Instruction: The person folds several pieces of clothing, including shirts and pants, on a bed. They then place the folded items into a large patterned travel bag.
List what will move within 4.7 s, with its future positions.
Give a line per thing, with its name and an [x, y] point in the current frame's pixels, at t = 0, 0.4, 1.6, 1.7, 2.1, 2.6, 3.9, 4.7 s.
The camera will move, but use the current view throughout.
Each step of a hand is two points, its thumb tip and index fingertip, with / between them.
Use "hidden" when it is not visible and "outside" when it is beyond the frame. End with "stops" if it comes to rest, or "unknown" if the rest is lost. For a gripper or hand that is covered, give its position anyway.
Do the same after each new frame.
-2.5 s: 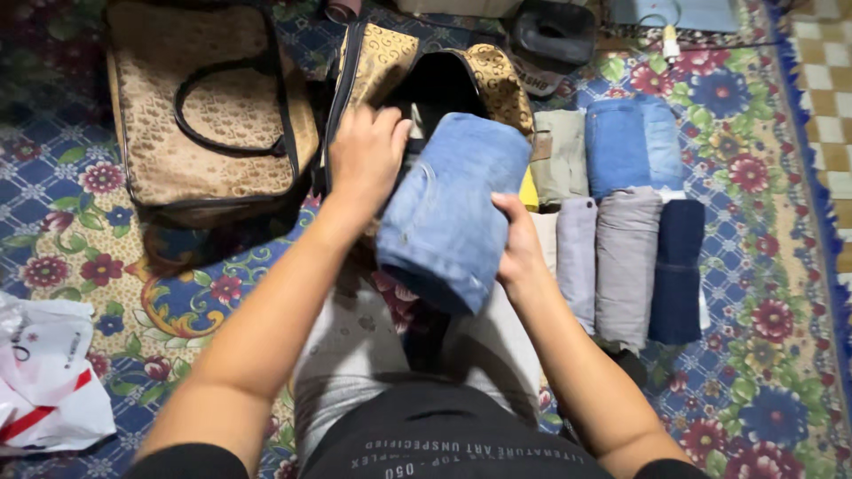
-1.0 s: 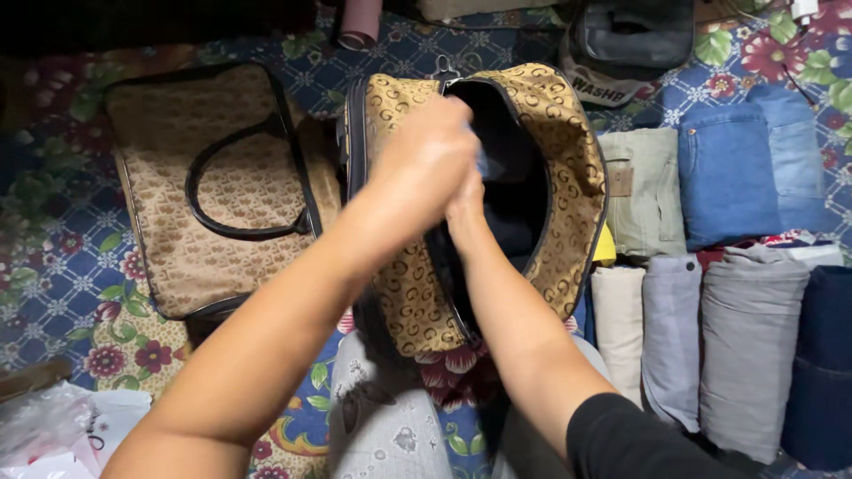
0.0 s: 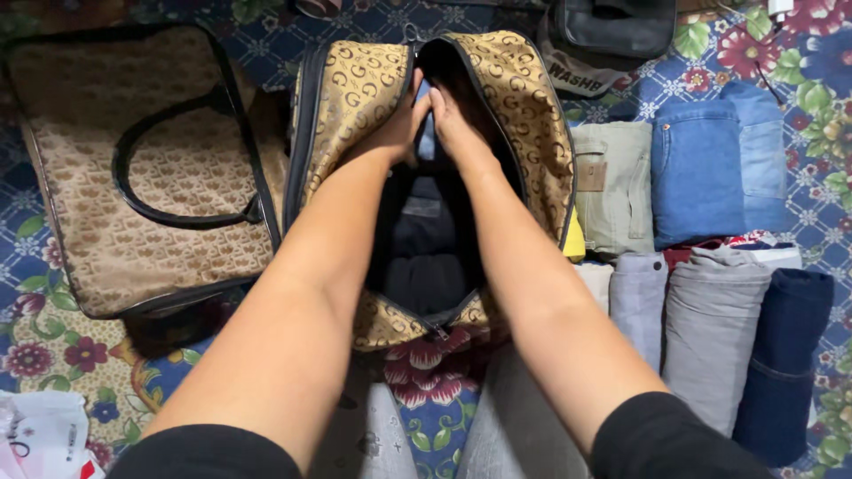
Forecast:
faded blue rolled jeans: [426, 126] [392, 136] hidden hidden hidden [393, 124] [388, 111] [388, 111]
light blue rolled jeans: [759, 157] [759, 157] [703, 181] [701, 184] [712, 173] outside [435, 191] [425, 170]
left hand: [407, 161]/[429, 96] [392, 134]/[387, 104] [368, 160]/[365, 150] [361, 168]/[359, 159] [374, 167]/[369, 155] [421, 139]/[406, 131] [374, 186]/[340, 178] [424, 201]/[414, 154]
right hand: [424, 101]/[431, 93] [390, 120]/[392, 122] [719, 178]/[714, 187] [715, 185]/[709, 189] [731, 176]/[743, 170] outside [449, 185]/[441, 177] [436, 188]/[440, 202]

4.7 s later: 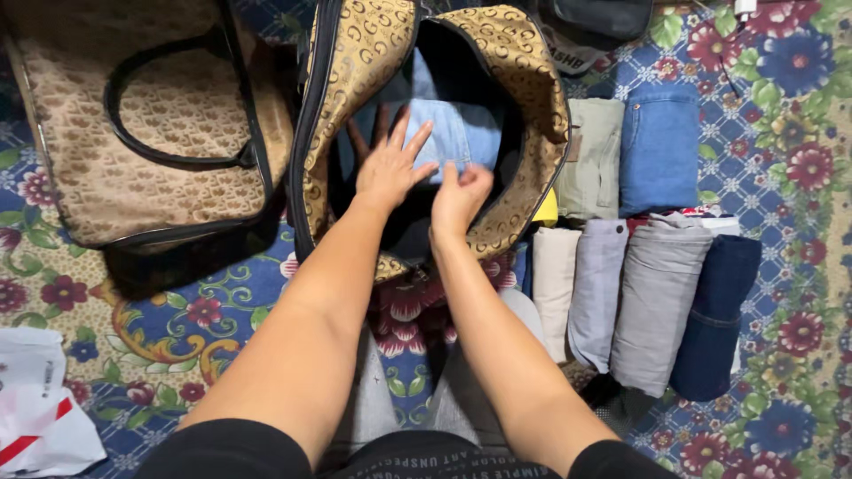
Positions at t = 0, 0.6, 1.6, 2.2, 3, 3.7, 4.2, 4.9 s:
gold patterned travel bag: [429, 140] [429, 140] [429, 140] [429, 140] [429, 140] [377, 160] [379, 172] [379, 167]
light blue rolled jeans: [437, 140] [421, 146] [416, 145] [413, 141] [385, 137] stops
medium blue rolled jeans: [659, 150] [659, 150] [657, 158] [662, 146] [508, 320] [544, 220] [378, 173] [383, 225]
left hand: [437, 167]/[432, 120] [425, 196]/[427, 125] [428, 180]/[421, 125] [427, 178]/[422, 120] [472, 323]/[506, 283] [415, 280]/[391, 260] [388, 286]/[410, 280] [355, 277]/[346, 282]
right hand: [448, 157]/[450, 170] [434, 119]/[445, 114] [679, 149]/[699, 162] [667, 151]/[672, 133] [548, 310]/[536, 268] [585, 262]/[554, 211] [418, 200]/[405, 162] [351, 227]/[360, 194]

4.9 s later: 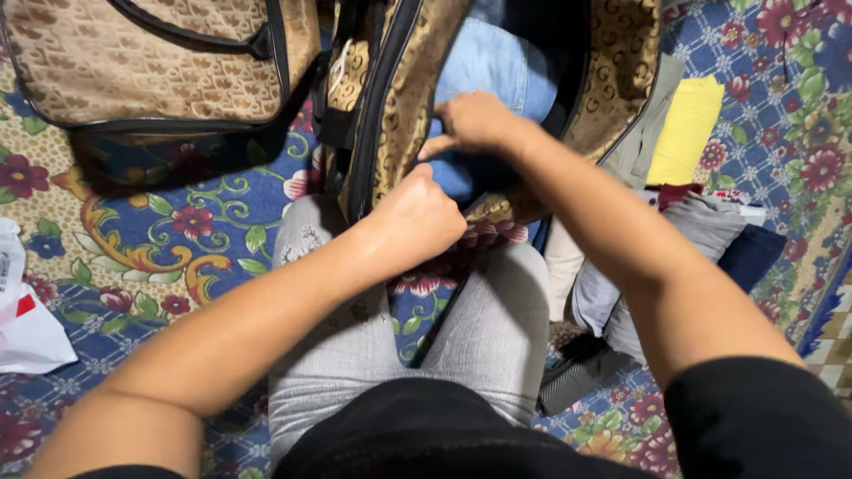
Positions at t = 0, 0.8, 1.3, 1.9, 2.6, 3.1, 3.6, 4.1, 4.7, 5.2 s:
gold patterned travel bag: [486, 100] [488, 107] [492, 98] [492, 98] [492, 98] [491, 114] [475, 131] [474, 117] [452, 87] [466, 90]
light blue rolled jeans: [495, 69] [495, 69] [495, 69] [495, 69] [489, 93] [501, 80] stops
pale yellow rolled garment: [686, 130] [686, 130] [686, 130] [686, 130] [686, 130] [686, 130] [686, 130] [686, 130] [686, 130] [675, 145]
left hand: [440, 228]/[427, 232] [434, 205]/[422, 210] [459, 204]/[465, 141] [451, 184]/[468, 145] [432, 125]/[474, 69] [465, 166]/[469, 145] [472, 204]/[509, 191] [470, 199]/[500, 188] [467, 216]/[463, 212] [476, 220]/[474, 212]
right hand: [425, 164]/[433, 124] [433, 149]/[468, 145] [472, 138]/[485, 134] [486, 193]/[493, 154] [496, 149]/[501, 70] [482, 217]/[495, 199] [460, 249]/[468, 249] [462, 257]/[469, 257] [707, 128]/[719, 126] [670, 142]/[672, 147]

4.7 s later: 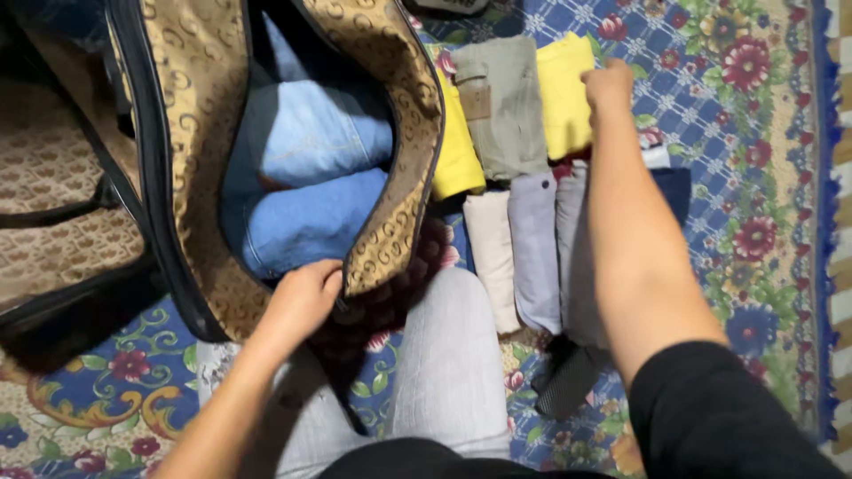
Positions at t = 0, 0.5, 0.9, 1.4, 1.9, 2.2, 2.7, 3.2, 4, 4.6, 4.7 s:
gold patterned travel bag: [282, 160] [295, 158] [304, 164] [300, 184] [300, 184] [300, 184] [300, 184] [300, 184] [300, 184] [271, 207] [269, 207]
pale yellow rolled garment: [564, 96] [564, 92] [604, 48] [421, 408] outside [414, 466] [526, 194] [500, 128] [474, 106] stops
dark navy rolled jeans: [672, 197] [672, 197] [672, 197] [672, 197] [672, 197] [672, 197] [655, 249] [643, 254] [526, 342] [359, 102] [357, 126]
left hand: [340, 274]/[342, 267] [341, 279]/[340, 270] [380, 266]/[379, 248] [422, 349]/[429, 320] [381, 406]/[374, 352] [416, 398]/[415, 353] [516, 172]/[503, 143] [481, 117]/[462, 90] [509, 423]/[498, 353] [378, 285]/[377, 283] [373, 290]/[379, 289]
right hand: [580, 78]/[594, 70] [559, 101]/[569, 101] [609, 68]/[608, 42] [461, 376]/[440, 327] [416, 453]/[388, 376] [429, 401]/[417, 354] [657, 261]/[709, 247] [664, 258]/[655, 240] [533, 407]/[513, 341] [328, 199]/[284, 147] [335, 221]/[292, 182]

